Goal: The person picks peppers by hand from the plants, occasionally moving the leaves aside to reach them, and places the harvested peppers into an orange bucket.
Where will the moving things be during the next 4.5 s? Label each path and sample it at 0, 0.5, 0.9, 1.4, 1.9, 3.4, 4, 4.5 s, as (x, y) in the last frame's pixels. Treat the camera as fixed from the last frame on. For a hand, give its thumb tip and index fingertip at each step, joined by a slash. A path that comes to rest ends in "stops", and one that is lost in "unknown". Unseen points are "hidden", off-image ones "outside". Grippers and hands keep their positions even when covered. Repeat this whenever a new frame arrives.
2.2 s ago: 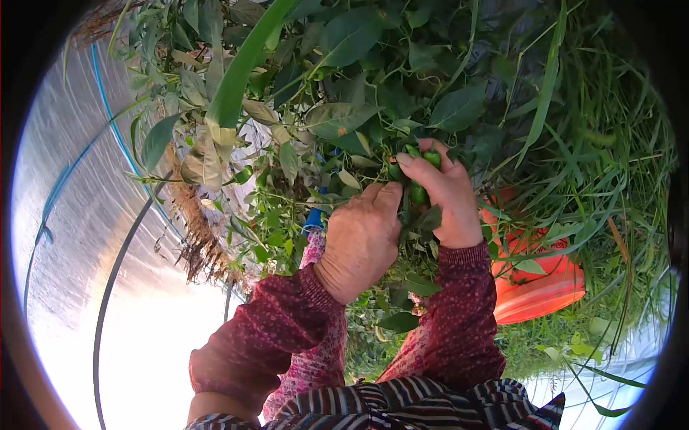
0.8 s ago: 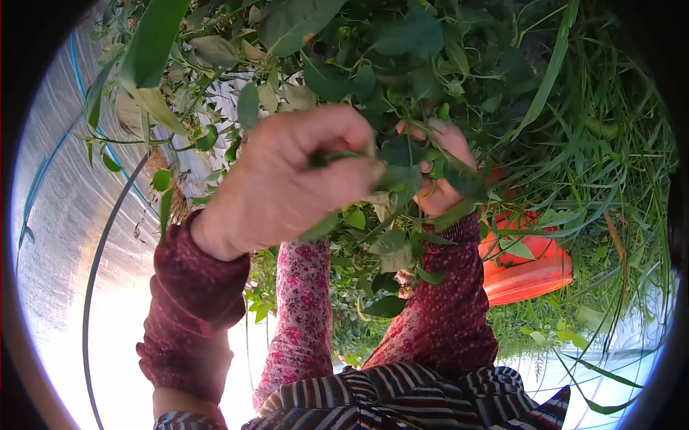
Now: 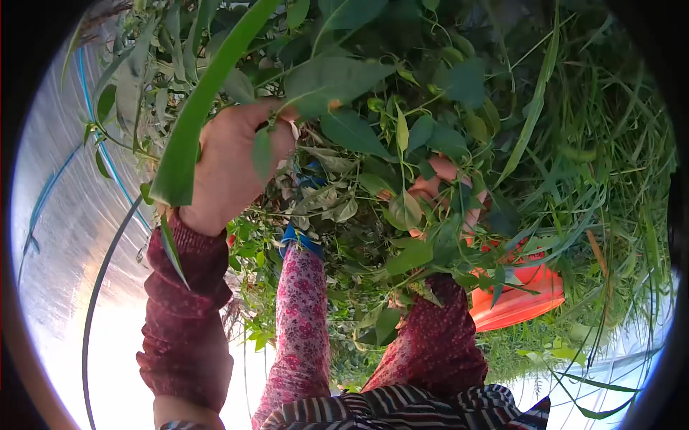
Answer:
handful of green peppers: (447, 198) (452, 199) (452, 203) (439, 201) (428, 200) (468, 203) (473, 201) (469, 204)
left hand: (292, 134)/(294, 129) (331, 119)/(345, 87) (373, 115)/(375, 74) (330, 132)/(335, 130) (380, 120)/(374, 76) (286, 180)/(279, 182) outside (377, 76)/(364, 75)
right hand: (464, 172)/(442, 165) (474, 183)/(463, 169) (473, 182)/(466, 163) (456, 178)/(440, 168) (438, 181)/(428, 162) (491, 186)/(486, 178) (491, 179)/(488, 167) (477, 183)/(473, 167)

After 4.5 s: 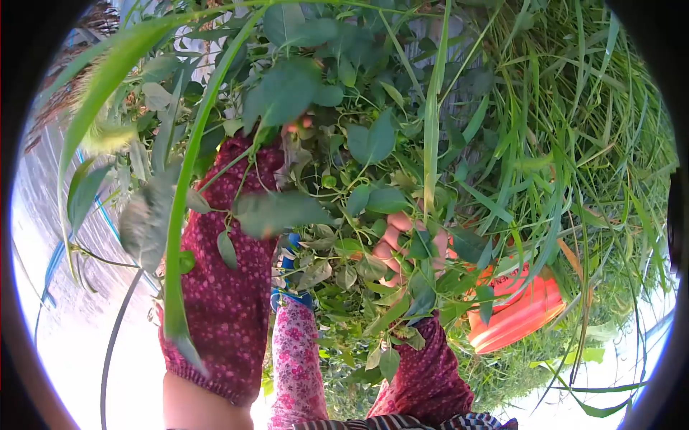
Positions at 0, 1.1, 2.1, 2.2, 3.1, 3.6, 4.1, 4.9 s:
orange bucket: (511, 301) (511, 301) (511, 301) (511, 301) (509, 304) (505, 301) (523, 340) (612, 131)
handful of green peppers: (416, 245) (404, 250) (433, 272) (448, 304) hidden hidden hidden hidden
small bunch of green peppers: hidden hidden (294, 271) (351, 333) hidden hidden hidden hidden
left hand: (324, 133)/(315, 134) (333, 188)/(329, 179) (307, 285)/(303, 267) (368, 335)/(366, 314) (532, 360)/(537, 339) (511, 220)/(518, 132) (444, 290)/(441, 239) (411, 332)/(427, 302)
right hand: (421, 223)/(415, 207) (428, 230)/(407, 206) (429, 267)/(438, 235) (454, 296)/(455, 272) (495, 345)/(487, 336) (482, 332)/(476, 325) (494, 392)/(501, 382) (615, 259)/(620, 235)

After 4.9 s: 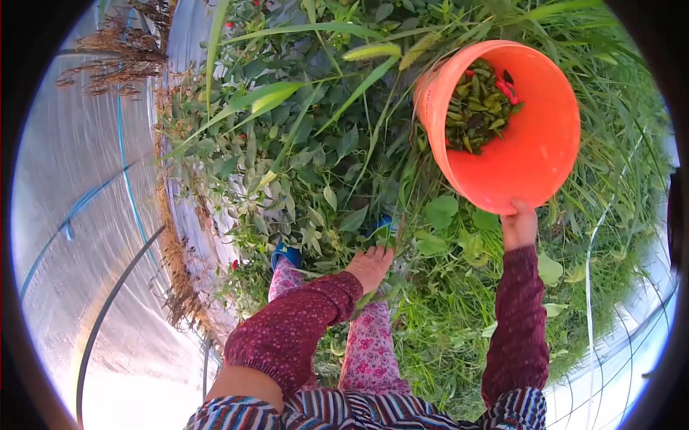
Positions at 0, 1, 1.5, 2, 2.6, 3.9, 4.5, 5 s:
orange bucket: (500, 125) (480, 127) stops
green pepper: hidden hidden hidden hidden hidden (341, 159) (327, 198) (314, 205)
left hand: (379, 270)/(389, 248) (281, 150)/(289, 128) (271, 131)/(280, 117) (299, 149)/(319, 131) (291, 175)/(301, 165) (278, 185)/(285, 171) (286, 200)/(295, 189) (303, 205)/(314, 187)
right hand: (514, 200)/(519, 188) (493, 181)/(501, 176) (342, 203)/(333, 186) (345, 208)/(335, 196) (339, 214)/(330, 197) (337, 170)/(341, 158) (322, 212)/(328, 195) (312, 209)/(312, 199)

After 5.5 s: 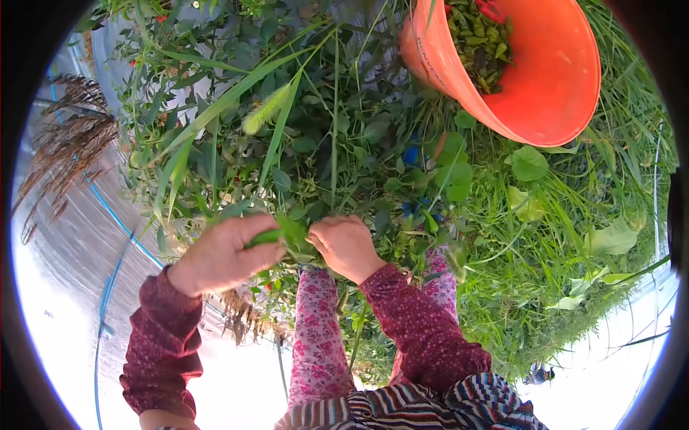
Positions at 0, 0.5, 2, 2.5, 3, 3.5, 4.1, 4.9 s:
green pepper: (266, 236) (261, 89) hidden hidden hidden hidden hidden hidden
long green pepper: hidden hidden hidden hidden (282, 169) hidden hidden (307, 185)
left hand: (280, 249)/(281, 244) (278, 93)/(273, 97) (354, 141)/(357, 136) (293, 227)/(291, 206) (284, 198)/(280, 177) (309, 191)/(301, 180) (275, 235)/(270, 223) (282, 249)/(273, 235)
right hand: (314, 240)/(316, 233) (308, 222)/(301, 198) (291, 234)/(288, 224) (303, 195)/(300, 186) (306, 187)/(302, 174) (312, 175)/(308, 170) (306, 179)/(304, 176) (311, 174)/(303, 171)

